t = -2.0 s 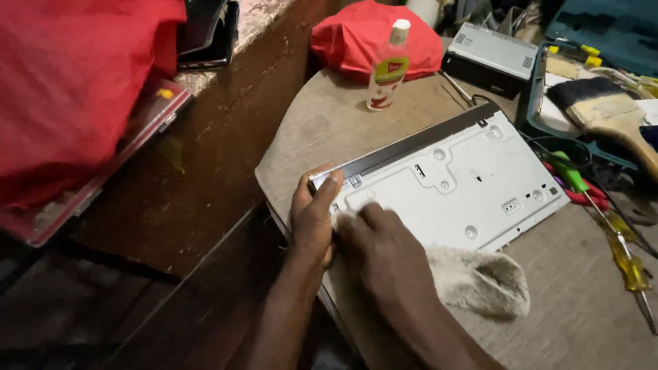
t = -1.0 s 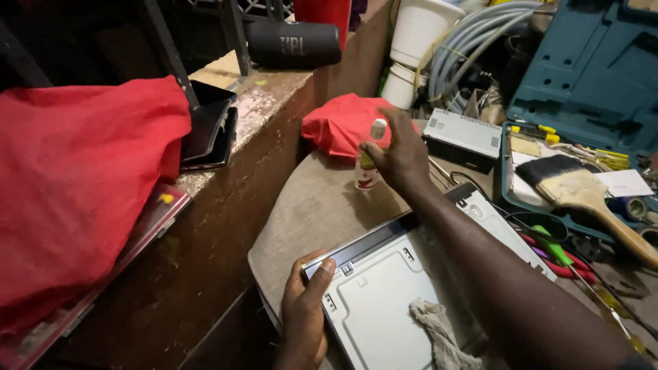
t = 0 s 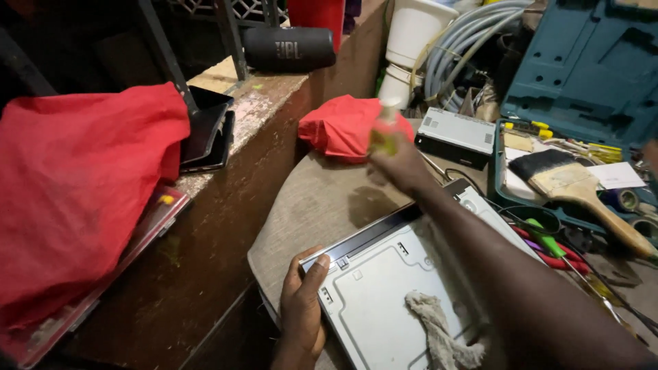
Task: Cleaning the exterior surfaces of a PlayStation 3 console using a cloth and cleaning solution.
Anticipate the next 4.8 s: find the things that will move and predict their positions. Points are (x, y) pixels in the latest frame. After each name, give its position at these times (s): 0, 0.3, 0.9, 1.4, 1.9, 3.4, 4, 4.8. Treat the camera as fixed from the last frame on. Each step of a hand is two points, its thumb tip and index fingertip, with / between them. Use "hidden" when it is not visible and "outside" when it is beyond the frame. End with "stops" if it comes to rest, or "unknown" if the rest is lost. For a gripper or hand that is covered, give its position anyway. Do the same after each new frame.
off-white cleaning cloth: (442, 339) (442, 339) (442, 339) (442, 339) (442, 339) (442, 339) (442, 339) outside
clear plastic bottle with white cap: (383, 142) (500, 190) (476, 282) (450, 272) (476, 257) (427, 146) (396, 154) (397, 160)
right hand: (373, 158)/(368, 146) (500, 182)/(474, 188) (475, 309)/(490, 259) (457, 299)/(466, 244) (478, 291)/(490, 237) (419, 154)/(441, 151) (396, 144)/(400, 114) (422, 325)/(419, 297)

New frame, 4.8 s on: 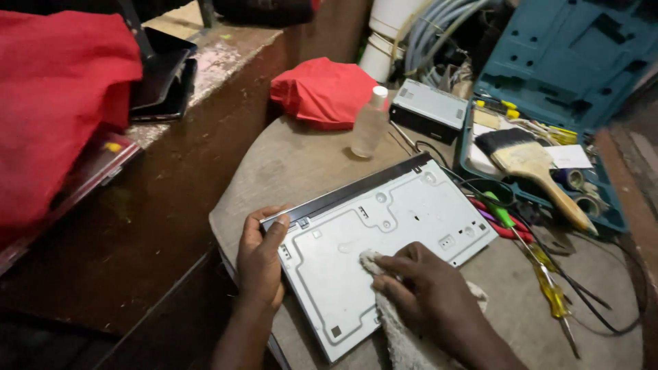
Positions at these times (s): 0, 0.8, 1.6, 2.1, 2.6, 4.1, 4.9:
off-white cleaning cloth: (411, 329) (430, 300) (436, 293) (408, 288) (391, 312) (398, 322) (428, 287)
left hand: (284, 219)/(279, 213) (281, 219)/(278, 215) (263, 215)/(283, 214) (264, 215)/(283, 213) (261, 216)/(282, 213) (265, 220)/(282, 217) (272, 219)/(277, 220)
right hand: (377, 283)/(377, 257) (371, 233)/(368, 221) (353, 215)/(340, 225) (307, 232)/(314, 243) (281, 270)/(293, 278) (380, 252)/(375, 238) (402, 194)/(391, 193)

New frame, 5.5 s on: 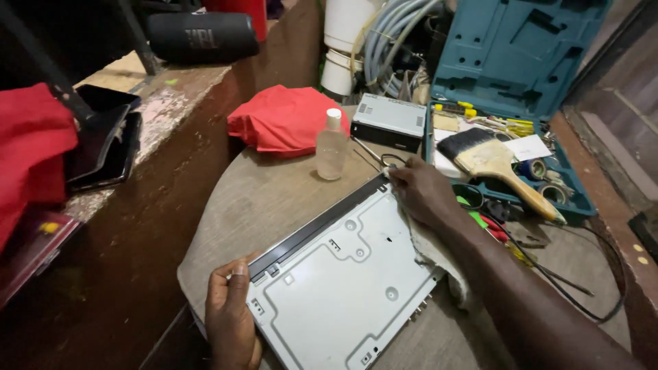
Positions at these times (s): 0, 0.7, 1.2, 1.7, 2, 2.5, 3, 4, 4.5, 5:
off-white cleaning cloth: (434, 252) (465, 313) (444, 357) (435, 363) (435, 367) (426, 357) (392, 348) (423, 343) (433, 311) (423, 337)
right hand: (391, 179)/(386, 172) (415, 217)/(419, 245) (426, 278)/(416, 270) outside/(325, 346) (339, 357)/outside outside (268, 338)/(279, 331) (340, 349)/(317, 323) (338, 268)/(348, 287) (307, 322)/(321, 338)

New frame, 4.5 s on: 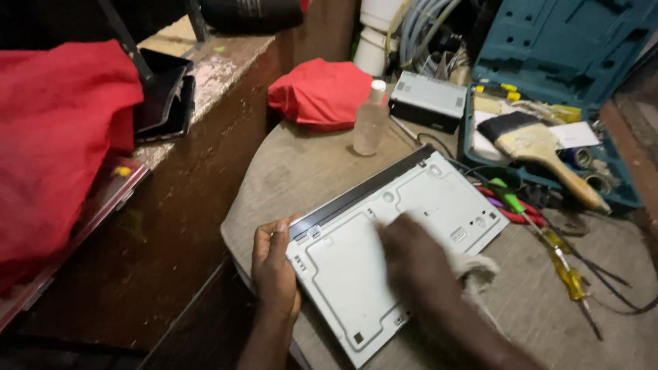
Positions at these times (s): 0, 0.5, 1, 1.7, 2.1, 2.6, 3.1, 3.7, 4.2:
off-white cleaning cloth: (471, 277) (459, 302) (471, 284) (461, 246) (440, 227) (414, 226) (416, 217) (463, 212) (503, 267)
left hand: (282, 226)/(289, 223) (281, 226)/(287, 225) (281, 227)/(289, 224) (281, 228)/(288, 228) (279, 229)/(287, 228) (235, 238)/(286, 223) (230, 241)/(288, 222) (270, 222)/(292, 221) (272, 221)/(293, 223)
right hand: (378, 232)/(386, 251) (345, 279)/(357, 296) (422, 199)/(419, 195) (424, 156)/(415, 155) (348, 208)/(340, 212) (293, 223)/(314, 233) (307, 236)/(305, 229) (437, 146)/(431, 153) (471, 213)/(464, 213)

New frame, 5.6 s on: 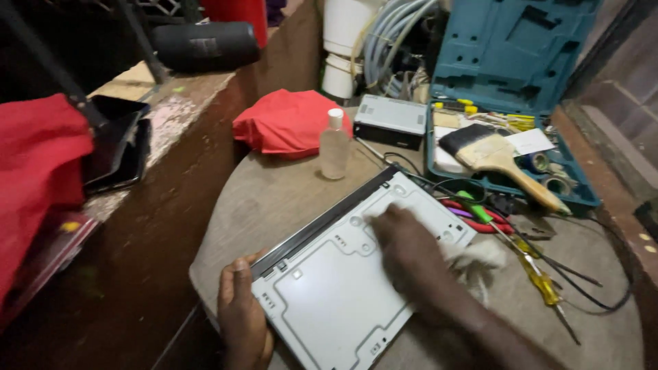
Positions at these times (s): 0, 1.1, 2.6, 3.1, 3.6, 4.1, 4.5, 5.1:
off-white cleaning cloth: (468, 265) (422, 288) (428, 364) (426, 325) (445, 343) (470, 345) (470, 337) (506, 297)
left hand: (239, 261)/(259, 257) (245, 260)/(264, 256) (242, 261)/(262, 257) (244, 265)/(260, 260) (241, 263)/(253, 263) (240, 264)/(257, 262) (237, 262)/(259, 260) (234, 264)/(248, 263)
right hand: (373, 220)/(375, 242) (313, 245)/(322, 265) (399, 287)/(393, 265) (306, 299)/(324, 322) outside/(332, 317) (454, 247)/(453, 273) (431, 264)/(431, 298) (502, 235)/(487, 219)

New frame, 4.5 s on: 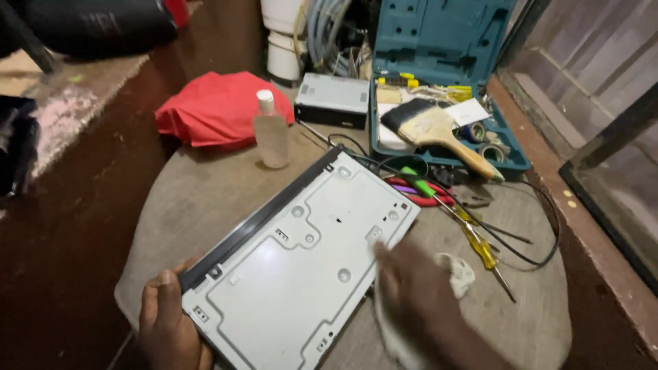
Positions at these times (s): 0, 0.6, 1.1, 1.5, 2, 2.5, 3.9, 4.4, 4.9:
flat silver console with black front edge: (300, 263) (296, 264) (297, 264) (299, 263) (303, 263) (308, 256) (307, 265) (314, 262) (316, 261)
off-white cleaning cloth: (416, 313) (450, 268) (424, 281) (394, 253) (388, 265) (369, 253) (341, 350) (301, 369) (342, 345)
left hand: (163, 272)/(193, 264) (162, 273)/(181, 269) (165, 270)/(188, 268) (170, 270)/(194, 265) (170, 272)/(195, 264) (176, 268)/(195, 262) (160, 271)/(196, 260) (182, 263)/(194, 264) (176, 265)/(191, 263)
right hand: (376, 246)/(379, 280) (443, 208)/(429, 194) (395, 200)/(387, 200) (360, 174)/(367, 191) (325, 187)/(328, 209) (271, 215)/(267, 216) (216, 366)/(227, 357) outside/(292, 367) (353, 285)/(351, 267)

